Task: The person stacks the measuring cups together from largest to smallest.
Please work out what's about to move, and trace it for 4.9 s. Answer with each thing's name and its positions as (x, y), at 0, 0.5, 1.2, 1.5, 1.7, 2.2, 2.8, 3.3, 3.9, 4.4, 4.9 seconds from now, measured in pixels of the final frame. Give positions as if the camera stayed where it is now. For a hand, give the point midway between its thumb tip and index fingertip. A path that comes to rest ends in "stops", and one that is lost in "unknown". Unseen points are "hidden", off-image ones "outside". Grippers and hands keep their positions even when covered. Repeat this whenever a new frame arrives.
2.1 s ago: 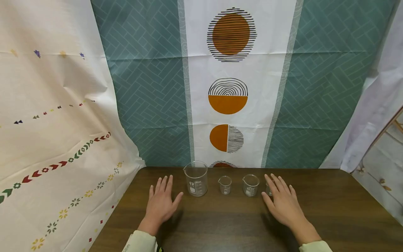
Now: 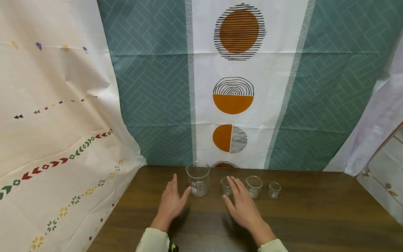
right hand: (224, 187) (220, 184) (211, 177) stops

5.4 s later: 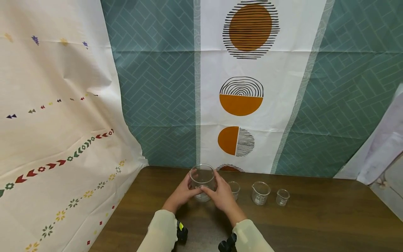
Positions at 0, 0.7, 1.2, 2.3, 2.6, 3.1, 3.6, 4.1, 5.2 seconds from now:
large glass beaker: (202, 183) (203, 185) (204, 188) (215, 201) (218, 206) (222, 215) (224, 222) stops
left hand: (198, 179) (198, 181) (199, 185) (210, 199) (212, 203) (217, 212) (218, 219) (218, 218) (224, 217)
right hand: (206, 178) (205, 180) (206, 183) (219, 198) (222, 202) (227, 211) (228, 217) stops

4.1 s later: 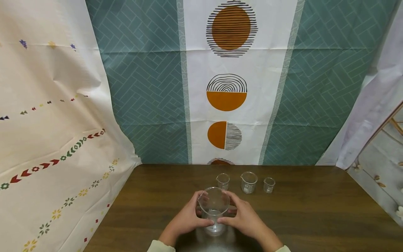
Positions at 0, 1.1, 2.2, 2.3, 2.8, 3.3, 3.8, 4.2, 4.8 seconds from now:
right hand: (218, 206) (219, 207) (223, 205) (224, 204) (228, 201) (233, 195) (236, 190) (238, 189) (241, 185)

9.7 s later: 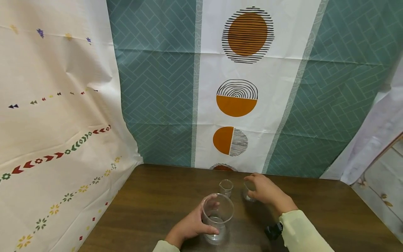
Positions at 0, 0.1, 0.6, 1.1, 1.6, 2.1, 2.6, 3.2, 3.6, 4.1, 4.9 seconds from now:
medium glass beaker: (250, 190) (250, 190) (248, 189) (246, 187) (245, 186) (244, 186) (241, 187) (234, 191) (227, 195) (223, 198) (220, 204)
right hand: (245, 186) (245, 186) (242, 186) (241, 184) (240, 183) (238, 181) (235, 182) (227, 187) (222, 190) (218, 194) (214, 202)

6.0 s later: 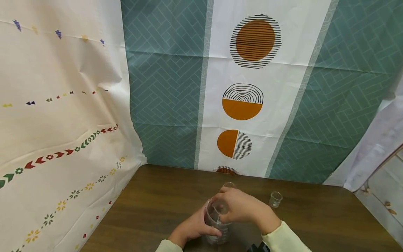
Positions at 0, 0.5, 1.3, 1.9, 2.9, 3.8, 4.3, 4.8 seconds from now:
medium glass beaker: (220, 213) (218, 215) (216, 216) (217, 218) (217, 221) stops
right hand: (216, 211) (213, 214) (212, 216) (212, 217) (212, 219) stops

